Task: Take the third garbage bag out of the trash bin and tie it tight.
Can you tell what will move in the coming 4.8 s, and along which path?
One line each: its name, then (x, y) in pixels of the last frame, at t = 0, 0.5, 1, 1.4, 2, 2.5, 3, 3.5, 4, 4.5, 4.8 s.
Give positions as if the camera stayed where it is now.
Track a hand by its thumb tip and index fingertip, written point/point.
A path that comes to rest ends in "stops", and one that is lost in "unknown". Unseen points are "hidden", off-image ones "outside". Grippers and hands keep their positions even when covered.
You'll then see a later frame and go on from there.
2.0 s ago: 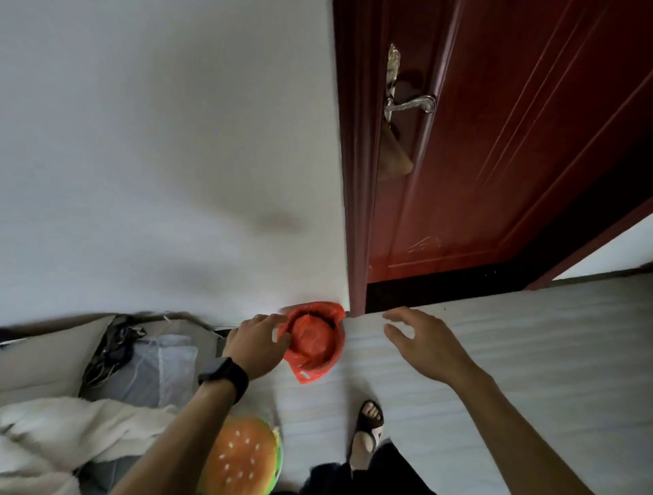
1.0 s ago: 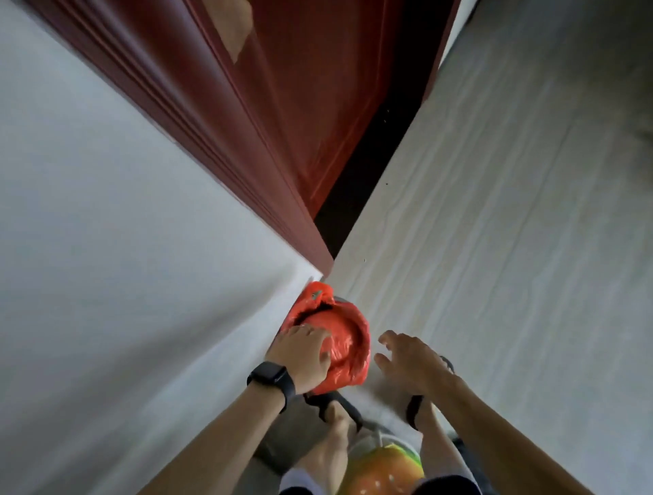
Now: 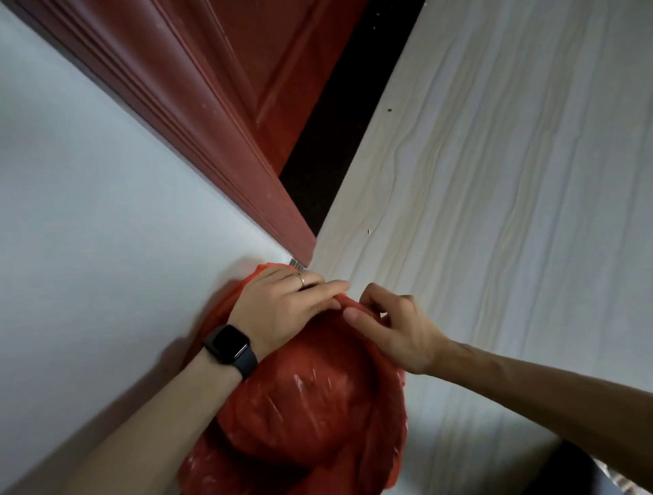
red plastic garbage bag: (304, 398) (287, 440) (279, 459) (263, 468) outside outside (305, 454) (318, 411) (328, 401) (336, 435) (354, 463)
left hand: (338, 296)/(342, 282) (245, 358)/(260, 311) (174, 484)/(207, 465) (178, 478)/(189, 492) outside/(150, 491) (175, 469)/(184, 451) (244, 435)/(249, 420) (188, 372)/(181, 380) (222, 352)/(223, 339) (234, 379)/(258, 356) outside/(367, 433)
right hand: (345, 311)/(371, 321) (327, 421)/(311, 389) outside outside (284, 468)/(278, 456) outside (382, 428)/(361, 398) (220, 309)/(250, 277) (232, 285)/(233, 294) (356, 354)/(346, 340) (435, 435)/(421, 405)

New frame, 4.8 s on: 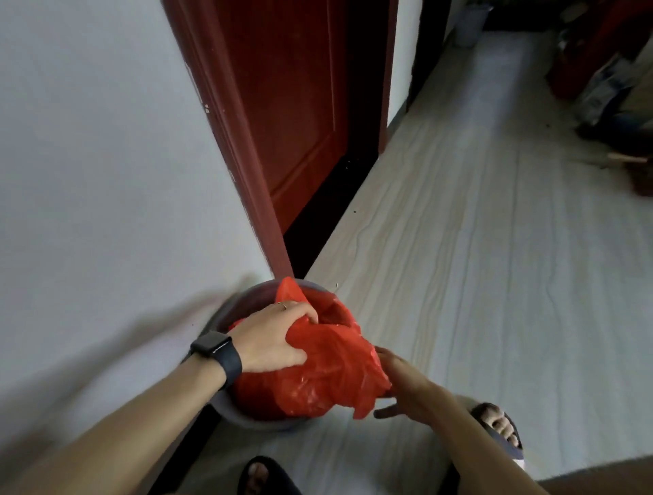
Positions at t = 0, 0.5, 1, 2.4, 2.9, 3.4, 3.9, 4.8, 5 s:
red plastic garbage bag: (311, 365) (313, 375) (293, 357) (299, 281) (435, 244) (438, 298) (452, 299) (478, 296) (475, 296)
left hand: (306, 359)/(319, 325) (355, 359)/(360, 297) (315, 278)/(315, 306) (267, 74)/(287, 122) (467, 30)/(456, 93) (438, 240)/(427, 235) (465, 217)/(458, 207) (463, 258)/(398, 227) (459, 247)/(428, 226)
right hand: (362, 356)/(358, 355) (360, 323)/(351, 324) (342, 342)/(354, 346) (382, 283)/(374, 240) (433, 162)/(444, 146) (481, 272)/(471, 272) (426, 268)/(479, 222) (520, 268)/(549, 254) (504, 284)/(524, 261)

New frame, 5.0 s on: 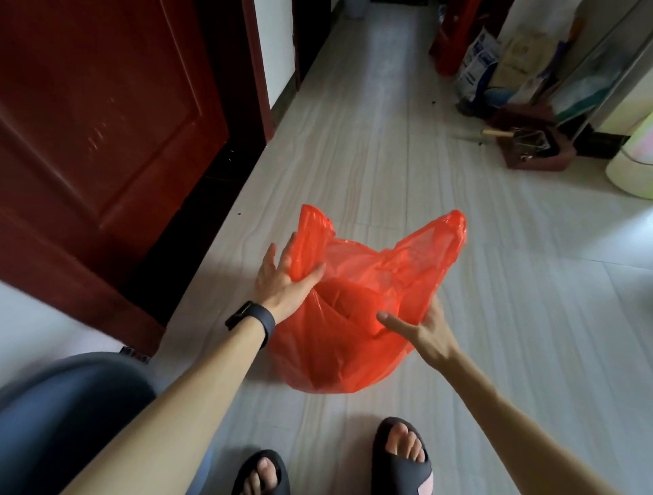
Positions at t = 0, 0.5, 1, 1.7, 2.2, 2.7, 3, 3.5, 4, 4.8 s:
red plastic garbage bag: (349, 325) (332, 326) (340, 328) (339, 340) (341, 339) (338, 340) (341, 345) (340, 353) (343, 369) (340, 373)
left hand: (326, 265)/(294, 239) (281, 253)/(281, 266) (315, 272)/(317, 286) (290, 284)/(307, 309) (293, 287)/(305, 295) (304, 293)/(308, 293) (298, 292)/(311, 307) (311, 291)/(322, 311) (332, 298)/(328, 299) (335, 323)/(342, 320)
right hand: (374, 310)/(398, 272) (386, 263)/(380, 277) (366, 276)/(369, 278) (390, 286)/(376, 281) (374, 289)/(362, 289) (381, 296)/(377, 287) (385, 281)/(377, 286) (363, 299)/(358, 311) (359, 294)/(354, 303) (343, 286)/(347, 313)

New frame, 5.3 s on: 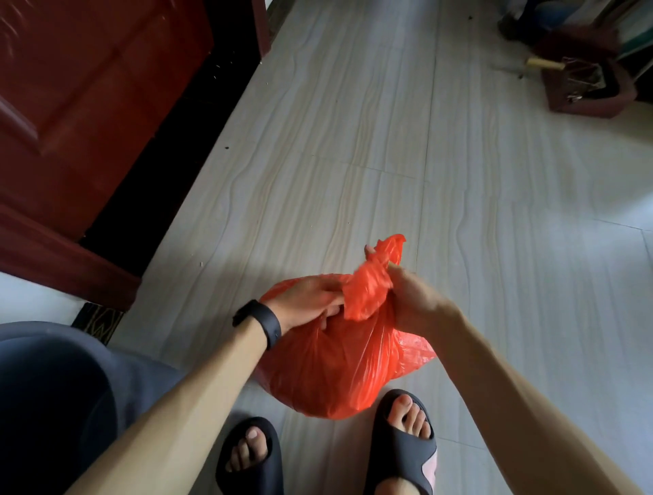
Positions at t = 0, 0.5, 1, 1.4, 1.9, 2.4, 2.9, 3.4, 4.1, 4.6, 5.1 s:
red plastic garbage bag: (337, 349) (331, 351) (341, 352) (340, 356) (334, 350) (368, 331) (365, 320) (346, 327) (344, 319) stops
left hand: (355, 292)/(354, 307) (353, 251)/(354, 303) (341, 259)/(339, 268) (322, 272)/(320, 277) (301, 259)/(303, 261) (265, 305)/(266, 288) (260, 267)/(260, 257) (262, 271)/(269, 265) (319, 311)/(291, 292) (328, 253)/(332, 266) (331, 261)/(339, 272)
right hand: (361, 253)/(340, 281) (366, 285)/(356, 283) (352, 267)/(342, 282) (342, 278)/(335, 278) (392, 265)/(374, 279) (447, 319)/(441, 332) (457, 271)/(470, 298) (435, 275)/(416, 296) (370, 338)/(378, 302) (371, 269)/(370, 289) (359, 261)/(351, 274)

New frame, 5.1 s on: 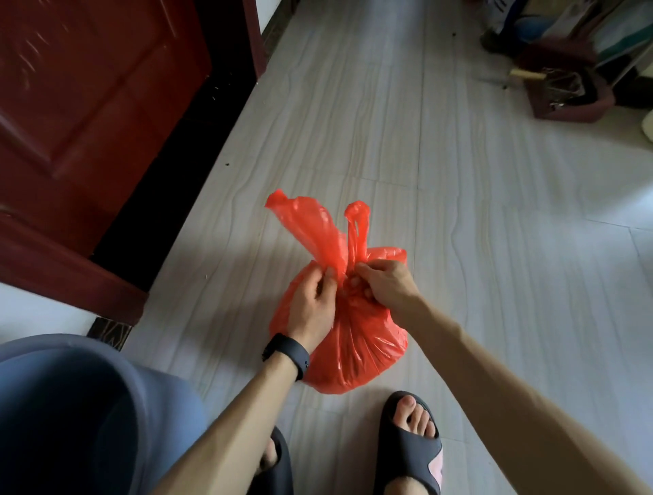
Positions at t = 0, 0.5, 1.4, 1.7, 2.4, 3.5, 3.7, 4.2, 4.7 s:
left hand: (332, 268)/(340, 278) (337, 263)/(328, 274) (356, 292)/(359, 296) (362, 298)/(357, 289) (359, 296)/(359, 296) (334, 267)/(334, 265) (332, 273)/(329, 271) (320, 284)/(318, 287) (356, 283)/(350, 284)
right hand: (359, 267)/(351, 279) (352, 280)/(351, 279) (372, 262)/(367, 281) (365, 264)/(373, 287) (358, 305)/(370, 302) (349, 267)/(365, 287) (354, 268)/(367, 293) (382, 284)/(387, 296) (379, 251)/(375, 270)

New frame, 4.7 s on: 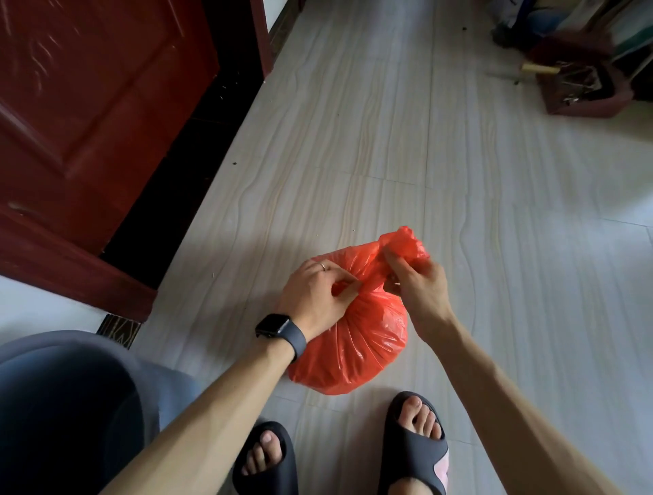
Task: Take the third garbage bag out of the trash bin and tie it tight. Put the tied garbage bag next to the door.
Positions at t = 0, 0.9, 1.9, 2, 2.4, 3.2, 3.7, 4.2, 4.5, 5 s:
red plastic garbage bag: (352, 325) (339, 331) (338, 309) (344, 304) (354, 271) hidden hidden hidden hidden hidden
left hand: (361, 283)/(355, 283) (388, 327)/(375, 274) (367, 309)/(357, 269) (375, 307)/(364, 267) (333, 287)/(332, 256) unknown
right hand: (385, 251)/(381, 269) (412, 241)/(405, 265) (399, 244)/(395, 259) (397, 236)/(395, 251) (393, 240)/(383, 251) unknown

